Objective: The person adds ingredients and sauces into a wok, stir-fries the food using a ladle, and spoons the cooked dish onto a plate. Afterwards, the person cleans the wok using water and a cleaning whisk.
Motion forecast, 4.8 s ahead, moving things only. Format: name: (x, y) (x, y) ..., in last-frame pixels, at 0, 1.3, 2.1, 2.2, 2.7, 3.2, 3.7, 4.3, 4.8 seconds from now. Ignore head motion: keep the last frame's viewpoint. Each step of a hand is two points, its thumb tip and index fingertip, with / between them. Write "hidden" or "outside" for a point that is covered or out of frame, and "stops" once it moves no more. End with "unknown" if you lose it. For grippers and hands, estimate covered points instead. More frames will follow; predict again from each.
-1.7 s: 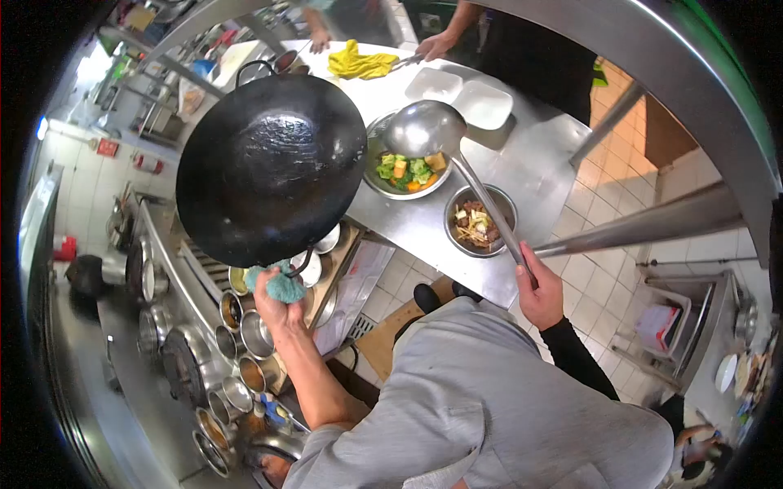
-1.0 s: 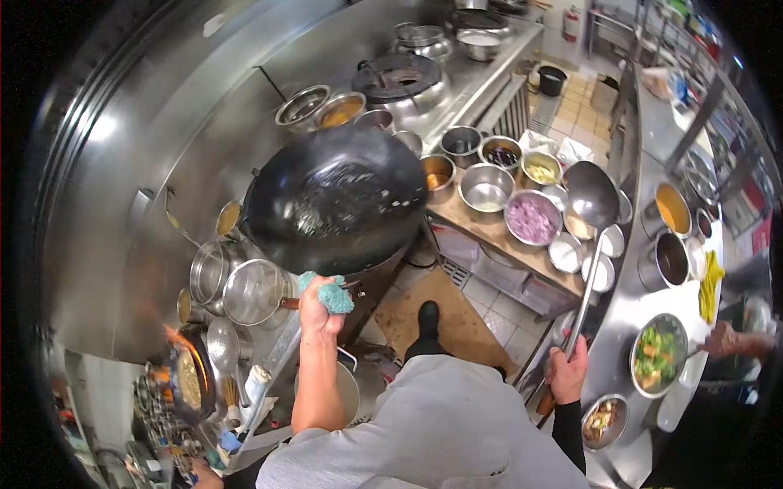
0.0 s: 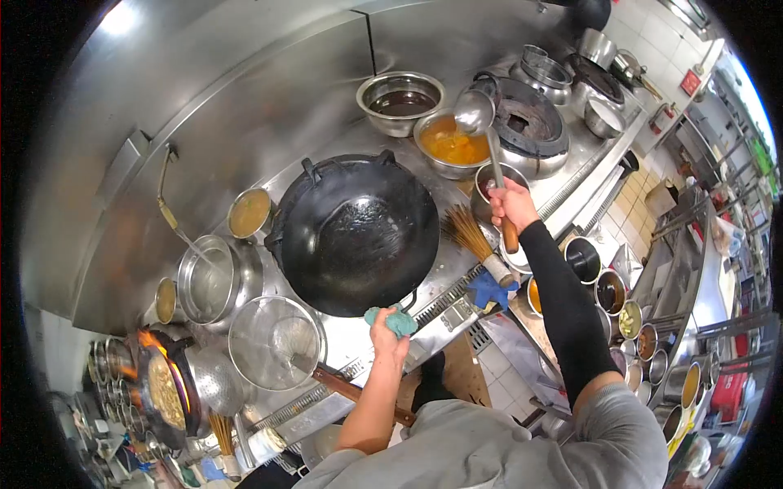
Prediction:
black wok: (356, 237) (375, 228) stops
steel ladle with wooden handle: (494, 153) (664, 460) (592, 340) (576, 329) (589, 326) (514, 272) (441, 235) (450, 223) outside
small teal cloth: (394, 322) outside (487, 422) (466, 406) (403, 339) (362, 282) (357, 267) (348, 286) outside
small steel bowl: hidden outside (523, 382) (498, 362) (431, 282) (384, 242) (379, 227) (333, 233) outside
left hand: (392, 308)/(388, 309) outside (503, 401)/(502, 398) (477, 383)/(476, 378) (400, 308)/(400, 310) (365, 251)/(365, 259) (358, 241)/(353, 243) (334, 261)/(323, 266) outside
right hand: (492, 191)/(493, 182) outside/(644, 471) (587, 378)/(594, 356) (574, 366)/(585, 344) (606, 367)/(599, 351) (558, 337)/(549, 310) (502, 273)/(484, 247) (504, 262)/(491, 234) outside/(442, 479)

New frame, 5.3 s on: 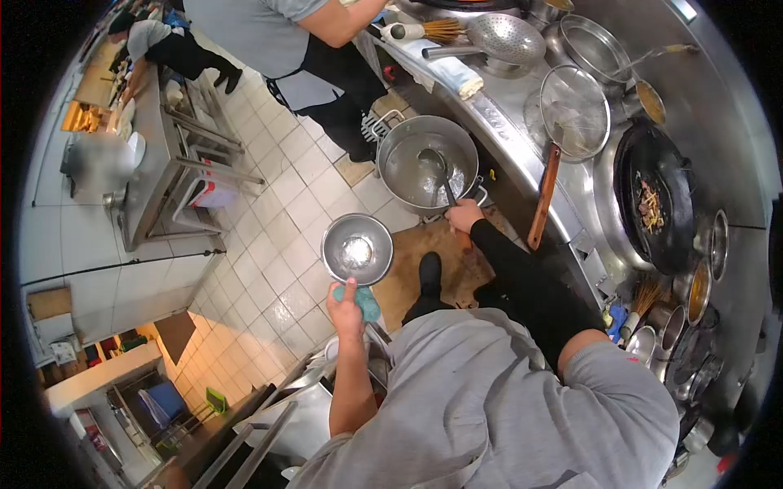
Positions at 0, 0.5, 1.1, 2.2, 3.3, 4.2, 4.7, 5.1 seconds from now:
steel ladle with wooden handle: (448, 192) (514, 206) (715, 247) (716, 234) (709, 251) (694, 256) (698, 259) (696, 239)
small teal cloth: (362, 302) (397, 259) (661, 208) (703, 143) (393, 358) (428, 364) (448, 366) (650, 234)
small steel bowl: (357, 249) (402, 205) (682, 195) (725, 144) (364, 320) hidden hidden hidden
left hand: (351, 279)/(351, 281) (390, 230)/(390, 235) (676, 186)/(667, 188) (714, 141)/(711, 134) (376, 342)/(380, 333) (422, 386)/(426, 382) (439, 352)/(443, 348) (656, 204)/(654, 224)
right hand: (445, 209)/(446, 215) (537, 240)/(529, 231) (712, 303)/(706, 278) (710, 257)/(711, 252) (700, 272)/(699, 262) (686, 297)/(682, 275) (685, 285)/(687, 274) (688, 262)/(689, 251)

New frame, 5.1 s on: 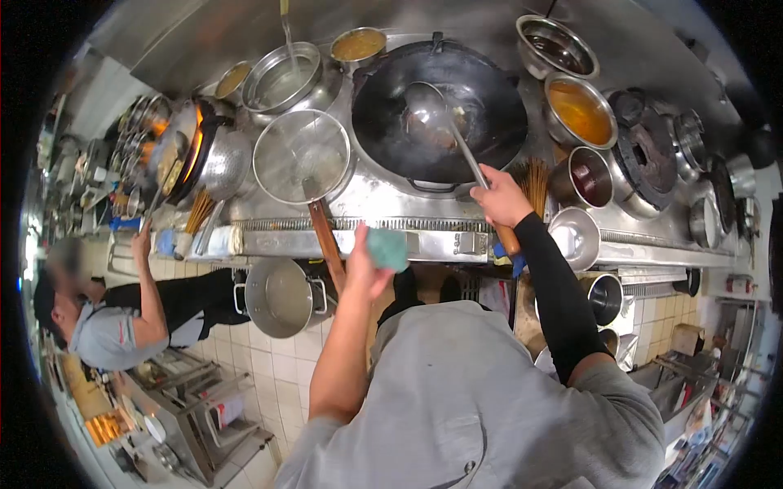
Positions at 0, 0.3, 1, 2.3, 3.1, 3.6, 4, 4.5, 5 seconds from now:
black wok: (439, 114) (439, 114) (438, 111) (447, 97) (430, 110) (432, 103) (456, 92) stops
steel ladle with wooden handle: (465, 153) (445, 160) (535, 182) (625, 342) (497, 173) (534, 178) (635, 337) (610, 377) (602, 375)
small teal cloth: (387, 248) (416, 193) (416, 185) (437, 185) (419, 199) (420, 189) (441, 166) (437, 160) (438, 160)
left hand: (357, 223)/(388, 228) (409, 162)/(422, 179) (415, 165)/(421, 169) (436, 162)/(439, 167) (418, 182)/(422, 185) (417, 171)/(423, 174) (443, 147)/(440, 152) (437, 137)/(443, 143) (438, 139)/(438, 145)
right hand: (476, 191)/(475, 171) (459, 214)/(467, 186) (507, 252)/(532, 228) (601, 372)/(604, 365) (496, 233)/(498, 210) (544, 244)/(534, 218) (600, 376)/(611, 356) (567, 399)/(592, 393) (565, 393)/(581, 386)

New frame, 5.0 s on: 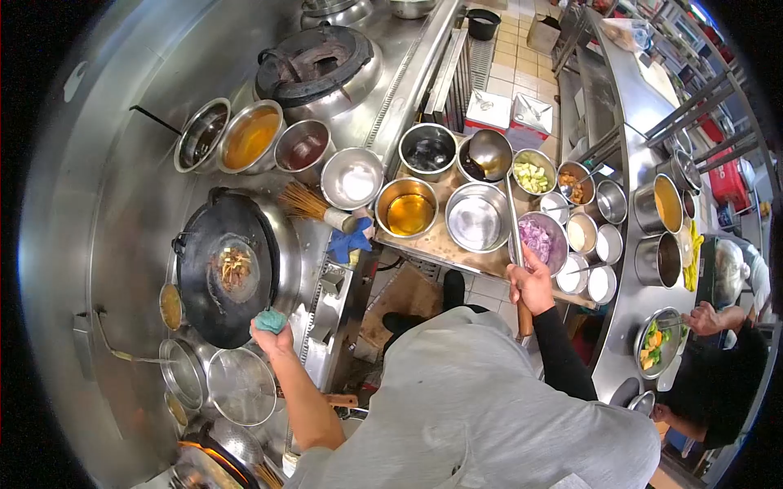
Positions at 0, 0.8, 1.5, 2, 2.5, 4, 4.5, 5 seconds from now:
black wok: (228, 270) (233, 285) (240, 299) (224, 287) stops
steel ladle with wooden handle: (511, 214) (435, 243) (234, 311) (251, 333) (245, 307) (251, 281) (243, 273) (373, 313)
small teal cloth: (270, 320) (286, 333) (290, 366) (324, 389) (321, 390) (350, 389) (314, 392) (314, 392)
left hand: (254, 315)/(258, 317) (263, 335)/(266, 332) (267, 369)/(273, 363) (320, 387)/(305, 396) (324, 389)/(300, 403) (395, 321)/(387, 317) (365, 327)/(363, 327) unknown
right hand: (512, 269)/(517, 240) (462, 316)/(463, 283) (264, 324)/(255, 303) (281, 345)/(275, 324) (273, 317)/(269, 299) (287, 298)/(273, 283) (288, 341)/(280, 324) unknown

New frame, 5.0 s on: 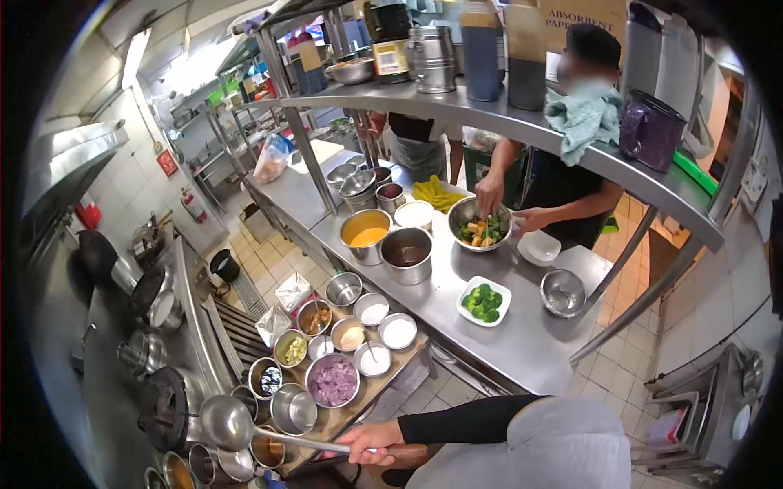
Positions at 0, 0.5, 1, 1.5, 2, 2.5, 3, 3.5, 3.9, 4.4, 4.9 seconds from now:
steel ladle with wooden handle: outside (294, 445) (266, 487) outside outside outside outside outside stops
yellowish squeeze bottle of sauce: (526, 59) (524, 49) (343, 120) outside hidden hidden hidden (379, 98) (521, 58) (528, 72) hidden
dark sauce squeeze bottle: (482, 53) (482, 53) (482, 53) (482, 53) (482, 53) (482, 53) (482, 53) (482, 53) (482, 53) (477, 46) outside

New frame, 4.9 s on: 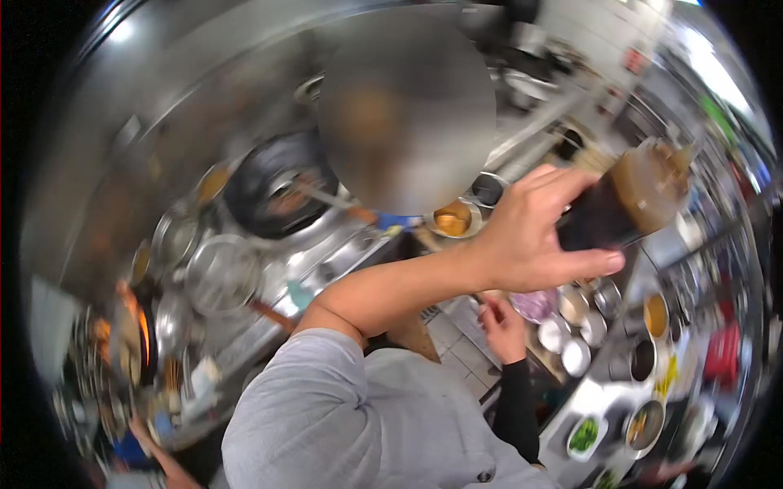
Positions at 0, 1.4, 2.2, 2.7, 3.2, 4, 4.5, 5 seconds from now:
steel ladle with wooden handle: (324, 197) (266, 166) (278, 173) (273, 183) (286, 176) (290, 167) (321, 161) hidden
dark sauce squeeze bottle: (621, 202) (237, 194) (231, 201) (231, 196) (232, 193) (228, 160) (276, 112) hidden
left hand: (612, 265)/(601, 180) (241, 207)/(229, 206) (235, 214)/(223, 215) (236, 209)/(223, 209) (236, 207)/(223, 205) (236, 168)/(222, 171) (293, 127)/(279, 118) unknown
right hand: (484, 310)/(484, 300) (292, 197)/(290, 193) (302, 202)/(306, 186) (296, 210)/(300, 199) (305, 204)/(311, 189) (317, 188)/(309, 169) (360, 184)/(354, 162) (632, 374)/(636, 360)

